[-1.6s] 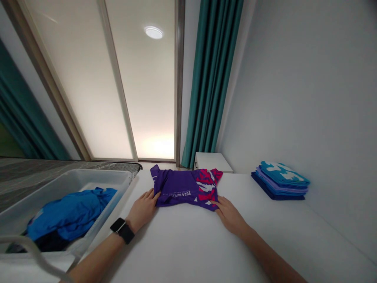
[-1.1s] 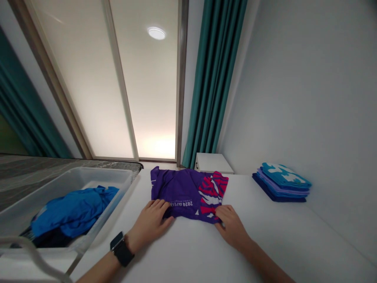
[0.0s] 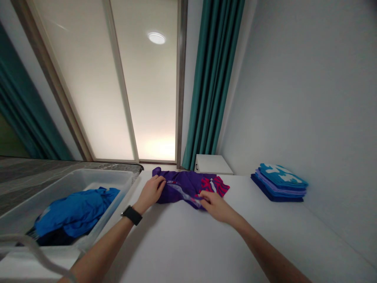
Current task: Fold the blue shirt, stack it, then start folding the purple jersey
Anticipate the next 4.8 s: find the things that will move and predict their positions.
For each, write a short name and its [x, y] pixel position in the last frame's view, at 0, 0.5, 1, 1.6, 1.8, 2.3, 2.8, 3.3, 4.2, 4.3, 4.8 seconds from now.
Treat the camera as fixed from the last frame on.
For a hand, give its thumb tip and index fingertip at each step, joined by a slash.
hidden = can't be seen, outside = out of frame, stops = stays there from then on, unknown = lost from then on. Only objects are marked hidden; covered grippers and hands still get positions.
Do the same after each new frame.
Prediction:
purple jersey with pink-striped sleeve: [187, 188] [191, 203] [194, 201] [196, 192] [195, 190] [184, 163] [189, 182] [180, 174] [180, 177] [182, 177] [188, 176]
left hand: [166, 181]/[167, 184] [174, 202]/[177, 204] [179, 202]/[177, 205] [203, 217]/[199, 218] [197, 206]/[202, 219] [165, 169]/[164, 152] [174, 192]/[180, 184] [166, 175]/[166, 164] [173, 174]/[176, 165] [175, 177]/[179, 168] [168, 178]/[168, 170]
right hand: [201, 201]/[201, 206] [185, 197]/[172, 187] [183, 177]/[181, 181] [199, 162]/[196, 165] [201, 161]/[198, 164] [218, 177]/[213, 176] [209, 194]/[203, 190] [193, 189]/[189, 185] [191, 185]/[185, 181] [194, 184]/[189, 180] [208, 176]/[204, 174]

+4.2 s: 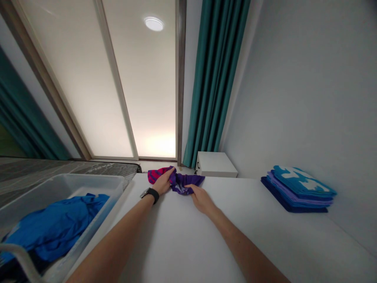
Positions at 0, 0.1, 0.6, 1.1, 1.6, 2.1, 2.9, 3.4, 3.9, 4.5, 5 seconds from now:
purple jersey with pink-striped sleeve: [179, 182] [182, 181] [188, 180] [187, 196] [187, 216] [188, 216] [191, 209] [191, 208] [186, 208] [186, 210] [185, 216]
left hand: [171, 177]/[175, 167] [174, 181]/[178, 171] [165, 183]/[165, 172] [157, 215]/[163, 202] [146, 229]/[163, 226] [179, 220]/[183, 206] [170, 239]/[183, 234] [162, 241]/[166, 244] [151, 247]/[155, 246] [146, 256]/[153, 255] [146, 267]/[149, 274]
right hand: [192, 192]/[184, 187] [196, 189]/[190, 185] [211, 180]/[207, 177] [221, 215]/[211, 210] [227, 238]/[209, 231] [202, 215]/[196, 203] [226, 237]/[216, 231] [232, 234]/[217, 223] [224, 233]/[217, 235] [221, 239]/[213, 240] [215, 259]/[213, 267]

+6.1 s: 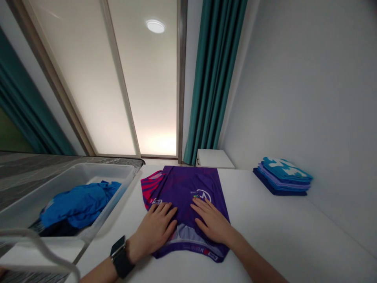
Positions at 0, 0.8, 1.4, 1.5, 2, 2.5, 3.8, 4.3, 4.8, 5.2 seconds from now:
purple jersey with pink-striped sleeve: [188, 208] [190, 210] [190, 208] [191, 209] [192, 209] [195, 207] [199, 192] [194, 164] [194, 183] [192, 160]
left hand: [174, 221]/[178, 210] [191, 192]/[194, 191] [192, 191]/[194, 188] [192, 191]/[195, 188] [186, 188]/[190, 183] [164, 184]/[163, 184] [175, 212]/[175, 214] [163, 156]/[168, 146] [157, 183]/[161, 177] [165, 157]/[165, 156]
right hand: [197, 219]/[190, 206] [212, 192]/[209, 186] [238, 183]/[236, 185] [241, 190]/[239, 188] [246, 193]/[241, 187] [224, 196]/[223, 186] [227, 215]/[230, 217] [231, 157]/[228, 149] [222, 201]/[216, 186] [224, 158]/[220, 151]

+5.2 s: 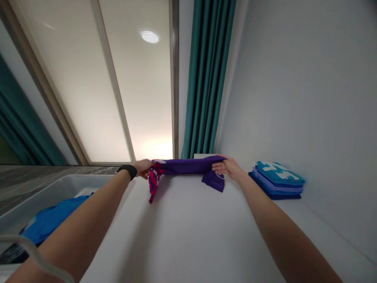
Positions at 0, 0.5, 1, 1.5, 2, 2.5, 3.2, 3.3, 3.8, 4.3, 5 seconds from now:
purple jersey with pink-striped sleeve: [187, 167] [186, 161] [190, 171] [191, 195] [190, 198] [192, 219] [191, 233] [192, 233] [191, 232] [207, 226] [206, 224]
left hand: [159, 165]/[159, 164] [151, 163]/[151, 162] [153, 176]/[158, 169] [140, 207]/[150, 204] [162, 212]/[167, 204] [166, 210]/[172, 207] [174, 232]/[181, 213] [174, 227]/[180, 209] [157, 197]/[161, 191] [147, 205]/[152, 202] [144, 190]/[145, 183]

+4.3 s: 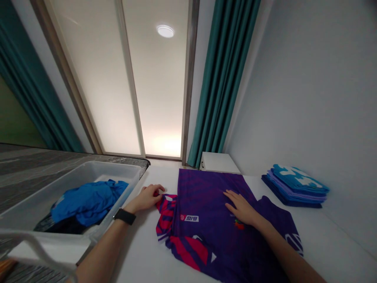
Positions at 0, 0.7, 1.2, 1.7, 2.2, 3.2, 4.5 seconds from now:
purple jersey with pink-striped sleeve: [218, 223] [218, 221] [220, 218] [221, 214] stops
left hand: [161, 196]/[165, 194] [158, 181]/[158, 175] [162, 190]/[166, 184] [165, 190]/[169, 189] [165, 187]/[166, 182] [183, 238]/[184, 238] [187, 231]/[188, 233]
right hand: [227, 204]/[223, 194] [205, 201]/[202, 192] [204, 199]/[200, 191] [186, 221]/[181, 206] [193, 220]/[190, 221] [213, 237]/[208, 236] [211, 234]/[216, 240]

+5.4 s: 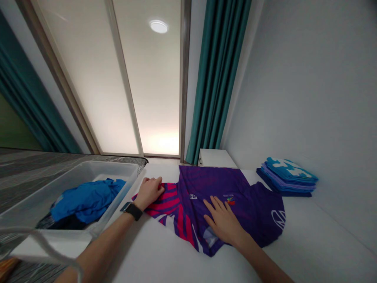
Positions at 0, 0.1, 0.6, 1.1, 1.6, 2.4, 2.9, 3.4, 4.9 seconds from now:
purple jersey with pink-striped sleeve: [214, 206] [208, 206] [202, 208] [199, 208] [203, 182] [197, 178] [197, 177] [196, 181] [198, 202]
left hand: [161, 187]/[160, 188] [155, 186]/[158, 185] [172, 182]/[174, 182] [169, 179]/[164, 184] [158, 162]/[157, 164] [164, 166]/[166, 167] [161, 170]/[165, 168] [158, 179]/[162, 176] [175, 179]/[175, 170]
right hand: [206, 214]/[204, 201] [207, 211]/[202, 202] [238, 196]/[237, 185] [227, 180]/[228, 184] [239, 179]/[238, 181] [234, 173]/[226, 172] [229, 174]/[225, 172] [234, 184]/[227, 179] [220, 180]/[222, 173]

